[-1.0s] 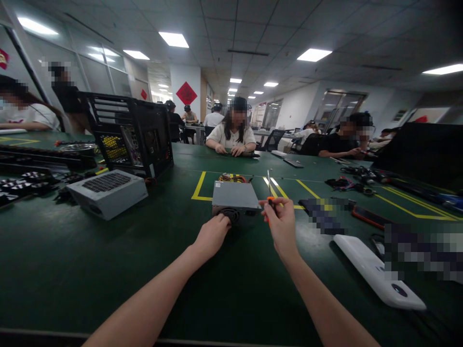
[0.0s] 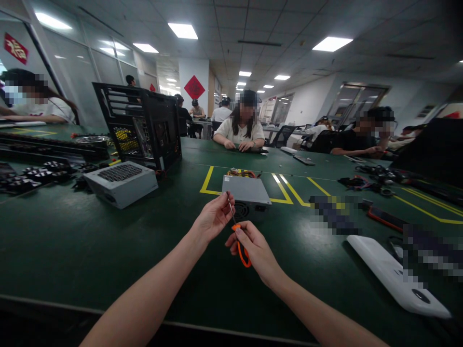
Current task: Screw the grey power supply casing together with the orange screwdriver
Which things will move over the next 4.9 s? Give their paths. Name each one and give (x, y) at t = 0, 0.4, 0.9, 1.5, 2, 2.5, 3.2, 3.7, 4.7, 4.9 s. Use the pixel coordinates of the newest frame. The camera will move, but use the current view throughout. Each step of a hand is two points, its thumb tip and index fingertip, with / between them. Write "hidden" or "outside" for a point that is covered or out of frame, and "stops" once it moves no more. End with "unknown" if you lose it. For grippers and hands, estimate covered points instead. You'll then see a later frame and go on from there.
orange and black screwdriver: (239, 237) (240, 237) (242, 238) (255, 257) (264, 256) (263, 252) (263, 247) stops
left hand: (226, 195)/(228, 194) (225, 195)/(228, 194) (227, 196)/(230, 194) (241, 210)/(243, 210) (244, 215)/(248, 215) (247, 219)/(251, 218) (253, 224)/(257, 223) (248, 219)/(255, 211) (246, 224)/(253, 218) (245, 224)/(253, 219)
right hand: (236, 227)/(234, 231) (237, 226)/(235, 231) (239, 227)/(236, 232) (251, 241)/(250, 249) (261, 239)/(259, 246) (261, 238)/(258, 242) (259, 238)/(258, 238) (264, 239)/(262, 241) (263, 237)/(260, 240) (263, 238)/(256, 240)

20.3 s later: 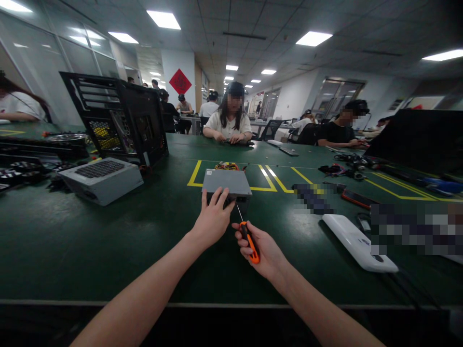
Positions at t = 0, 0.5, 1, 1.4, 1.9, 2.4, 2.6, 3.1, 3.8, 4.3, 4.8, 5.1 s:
orange and black screwdriver: (248, 236) (248, 236) (248, 236) (249, 237) (246, 237) (248, 236) (246, 237) (241, 237) (244, 236) (243, 225) (236, 232) (236, 233)
left hand: (229, 213)/(236, 202) (228, 214)/(236, 202) (228, 213)/(236, 202) (229, 214)/(235, 203) (229, 215)/(233, 207) (229, 214)/(233, 207) (229, 214)/(233, 206) (229, 212)/(233, 206) (234, 209)/(239, 208) (233, 206)/(241, 202) (227, 200)/(231, 200) (228, 199)/(230, 200)
right hand: (246, 223)/(238, 227) (244, 222)/(242, 228) (245, 222)/(241, 230) (244, 224)/(243, 228) (242, 225)/(240, 230) (244, 224)/(242, 228) (245, 222)/(235, 226) (242, 228)/(233, 227) (252, 225)/(244, 226) (245, 255)/(229, 248) (237, 263)/(226, 251) (236, 266)/(225, 248)

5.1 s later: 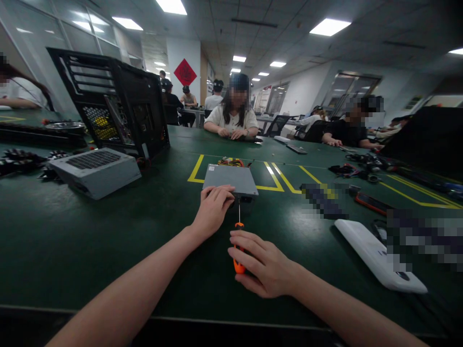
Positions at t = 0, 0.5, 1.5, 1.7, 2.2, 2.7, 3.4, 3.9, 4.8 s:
orange and black screwdriver: (239, 239) (242, 239) (245, 239) (249, 237) (255, 233) (261, 230) (260, 230) (254, 235) (248, 238)
left hand: (231, 199)/(234, 200) (231, 201)/(239, 188) stops
right hand: (239, 278)/(227, 257) (240, 276)/(228, 253) (244, 275)/(235, 256) (245, 274)/(246, 250) (250, 259)/(248, 252) (259, 242)/(252, 239) (258, 243)/(253, 240) (255, 258)/(247, 251) (252, 267)/(240, 250)

